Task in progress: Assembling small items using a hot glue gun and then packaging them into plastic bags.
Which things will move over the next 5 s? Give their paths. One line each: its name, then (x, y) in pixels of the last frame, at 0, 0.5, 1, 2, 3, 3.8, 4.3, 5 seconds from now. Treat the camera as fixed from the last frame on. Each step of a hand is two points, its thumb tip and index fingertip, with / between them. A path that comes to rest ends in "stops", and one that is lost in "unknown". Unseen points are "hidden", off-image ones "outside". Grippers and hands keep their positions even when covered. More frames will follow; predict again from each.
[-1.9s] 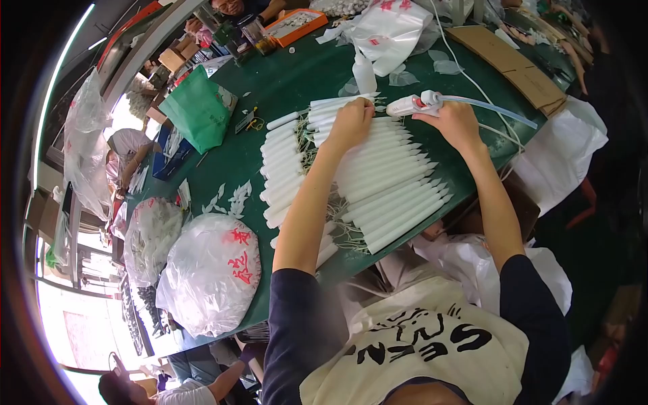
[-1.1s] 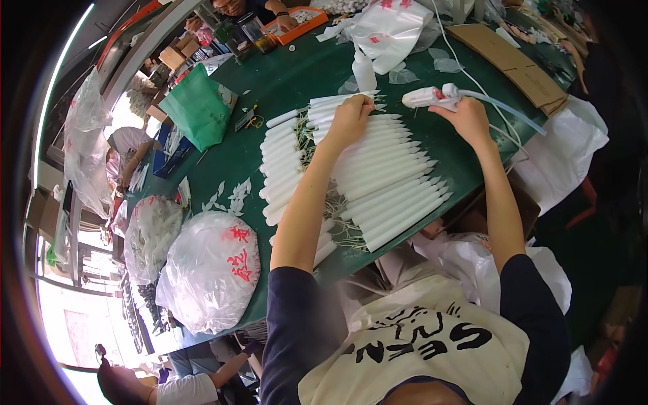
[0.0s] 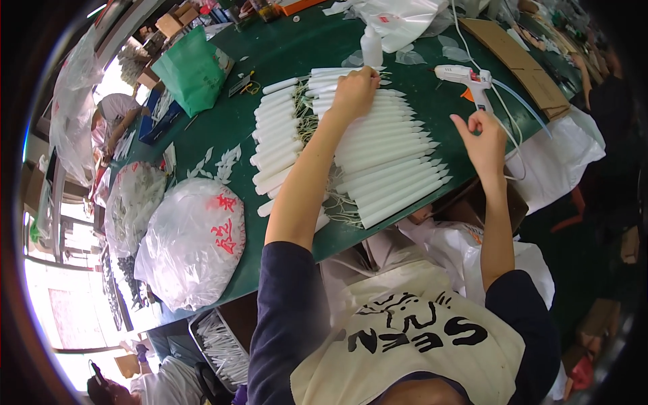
white LED taper candle: (328, 81) (343, 83) (342, 83) (337, 83) (330, 86) (330, 85) (328, 84) (333, 81)
small plastic flame tip: hidden hidden hidden (346, 55) (388, 76) stops
left hand: (376, 79)/(373, 78) (388, 80)/(384, 78) (389, 83)/(385, 81) (384, 86)/(382, 80) (375, 76)/(372, 77) (374, 76)/(371, 77) (370, 87)/(370, 77) (379, 87)/(381, 82)
right hand: (457, 116)/(478, 129) (262, 135)/(267, 125) (249, 145)/(243, 148) (350, 59)/(356, 54) (397, 80)/(401, 75) (394, 80)/(397, 77) (392, 82)/(395, 76) (388, 83)/(392, 81)

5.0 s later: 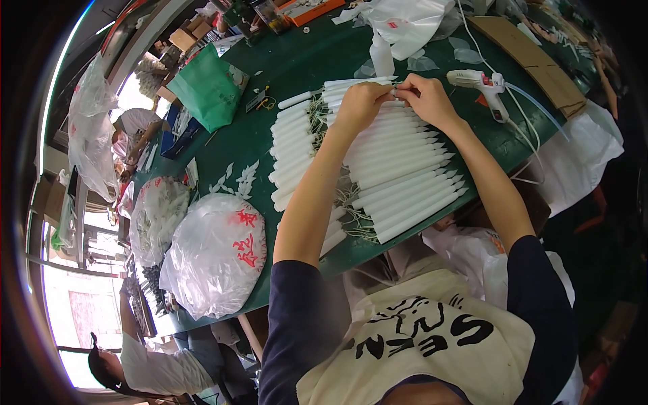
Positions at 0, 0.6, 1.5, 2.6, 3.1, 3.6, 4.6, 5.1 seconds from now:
white hot glue gun: (481, 83) (481, 83) (481, 83) (481, 83) (481, 83) (478, 83) (470, 85) (457, 84)
right hand: (398, 92)/(402, 90) (400, 88)/(403, 89) (401, 93)/(406, 92) (407, 81)/(417, 88) (482, 99)/(487, 99) (483, 100)/(501, 95) (469, 96)/(480, 91) (461, 96)/(470, 91)

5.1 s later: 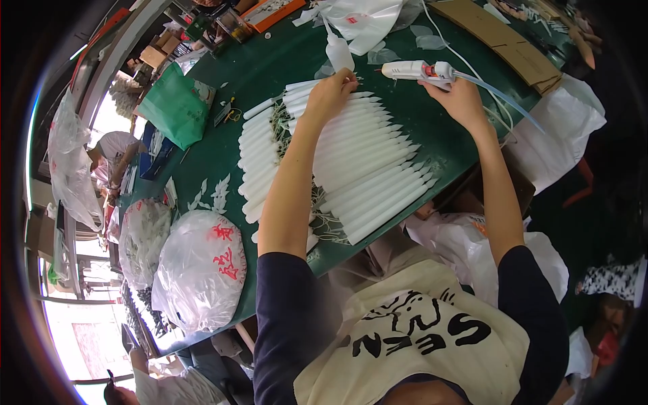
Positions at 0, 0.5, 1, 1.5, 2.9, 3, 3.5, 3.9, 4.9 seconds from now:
white hot glue gun: (420, 72) (416, 68) (408, 72) (393, 75) stops
right hand: (424, 84)/(434, 78) (418, 81)/(433, 76) (410, 83)/(427, 79) (394, 87)/(417, 80) stops

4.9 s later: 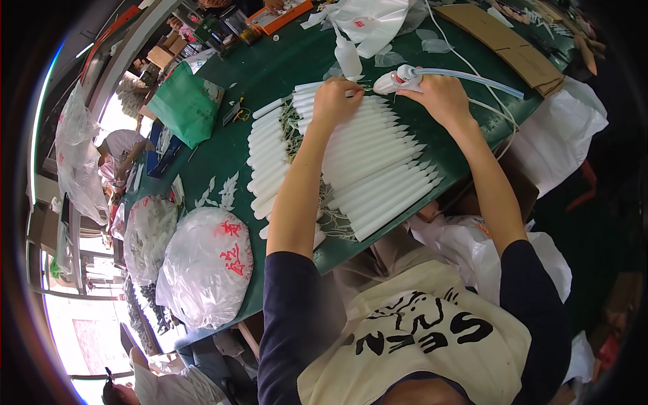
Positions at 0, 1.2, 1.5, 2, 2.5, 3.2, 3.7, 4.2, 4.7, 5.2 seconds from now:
white hot glue gun: (399, 80) (455, 71) stops
small plastic flame tip: hidden hidden hidden hidden hidden hidden (381, 67) (365, 84) stops
right hand: (400, 93)/(420, 83) (456, 87)/(472, 74) (468, 116)/(485, 134) (247, 163)/(246, 159) (242, 185)/(240, 188) (235, 152)/(229, 149) (378, 69)/(382, 60) (372, 85)/(372, 78) (371, 85)/(371, 79) unknown

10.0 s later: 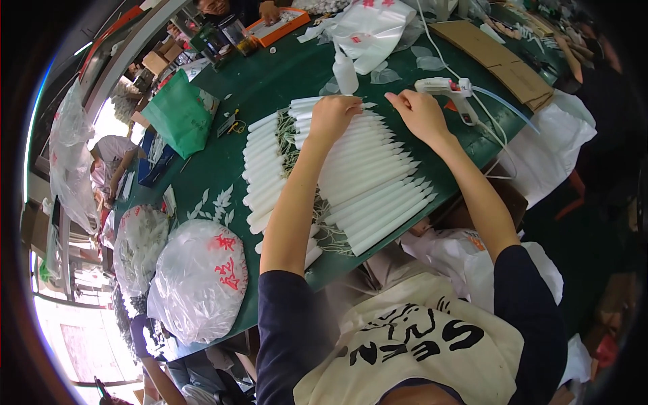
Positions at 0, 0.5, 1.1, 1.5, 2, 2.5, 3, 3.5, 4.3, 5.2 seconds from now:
left hand: (360, 109)/(359, 101) (354, 106)/(356, 101) (348, 105)/(351, 103) (349, 106)/(350, 104) (344, 106)/(349, 104) (345, 104)/(349, 102) (357, 105)/(360, 102) (361, 101)/(360, 97) (360, 87)/(357, 83) (354, 107)/(355, 105)
right hand: (389, 95)/(403, 104) (454, 102)/(478, 99) (450, 105)/(465, 96) (447, 102)/(461, 96) (446, 103)/(460, 99) stops

